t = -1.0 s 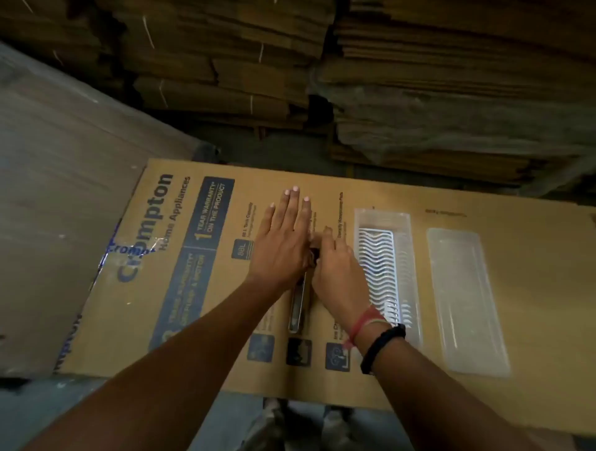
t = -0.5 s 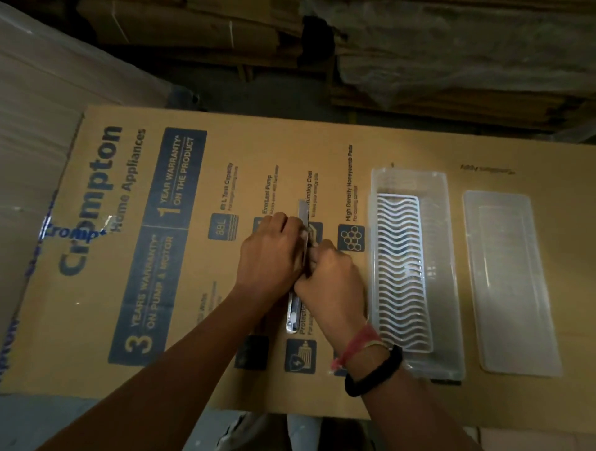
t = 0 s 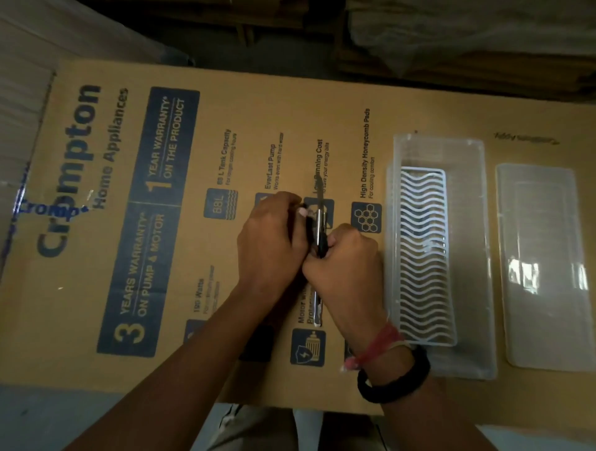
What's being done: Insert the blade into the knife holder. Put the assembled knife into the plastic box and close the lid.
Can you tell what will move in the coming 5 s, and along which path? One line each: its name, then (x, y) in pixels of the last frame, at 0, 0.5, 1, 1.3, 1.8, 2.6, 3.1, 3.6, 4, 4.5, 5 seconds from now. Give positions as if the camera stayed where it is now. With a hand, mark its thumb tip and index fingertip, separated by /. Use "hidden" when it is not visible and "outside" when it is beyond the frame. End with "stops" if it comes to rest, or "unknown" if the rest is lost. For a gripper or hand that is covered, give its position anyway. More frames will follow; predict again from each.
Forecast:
metal utility knife with black slider: (319, 259) (322, 254) (361, 232) (364, 228) (377, 229) (445, 232) (408, 245) stops
translucent plastic lid: (544, 263) (544, 263) (544, 263) (544, 263) (544, 263) (544, 263) (544, 263) (544, 263) (542, 265) (564, 264) (479, 249)
left hand: (300, 205)/(299, 200) (313, 212)/(320, 218) (348, 182)/(355, 193) (350, 171)/(358, 183) (373, 204)/(388, 192) (444, 217)/(463, 215) (423, 192)/(427, 182) (458, 186)/(461, 185) (499, 199)/(506, 199) (508, 200)/(507, 188) (447, 186)/(442, 200)
right hand: (311, 248)/(326, 255) (311, 239)/(326, 238) (361, 214)/(342, 228) (364, 249)/(358, 225) (374, 266)/(373, 231) (433, 263)/(440, 267) (415, 269)/(413, 261) (516, 223)/(523, 217) (504, 259)/(562, 227) (525, 255)/(589, 225) (441, 244)/(505, 194)

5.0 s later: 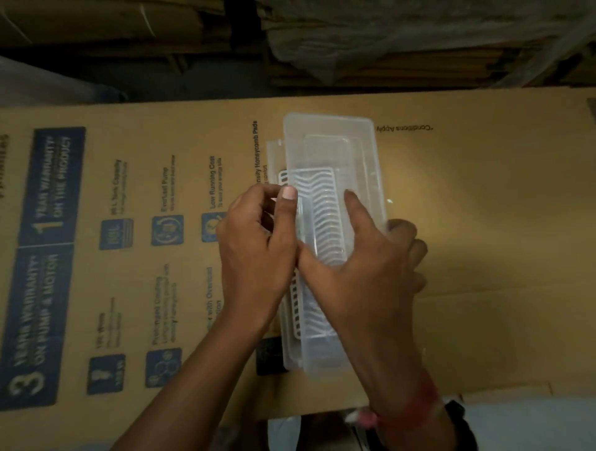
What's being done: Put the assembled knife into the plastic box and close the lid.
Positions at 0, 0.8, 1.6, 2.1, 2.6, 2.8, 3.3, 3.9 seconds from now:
translucent plastic lid: (339, 237) (316, 245) (321, 243) (322, 239) (321, 241) (320, 248) (322, 245) (320, 258)
left hand: (286, 184)/(296, 197) (280, 211)/(279, 228) (275, 209)/(275, 239) (267, 117)/(271, 144) (266, 117)/(271, 144) (260, 167)/(269, 199) (271, 239)/(284, 273) (274, 276)/(284, 317)
right hand: (293, 238)/(352, 183) (291, 255)/(350, 208) (352, 244)/(371, 287) (341, 129)/(345, 143) (342, 130)/(343, 143) (364, 155)/(363, 169) (355, 254)/(368, 284) (361, 267)/(362, 307)

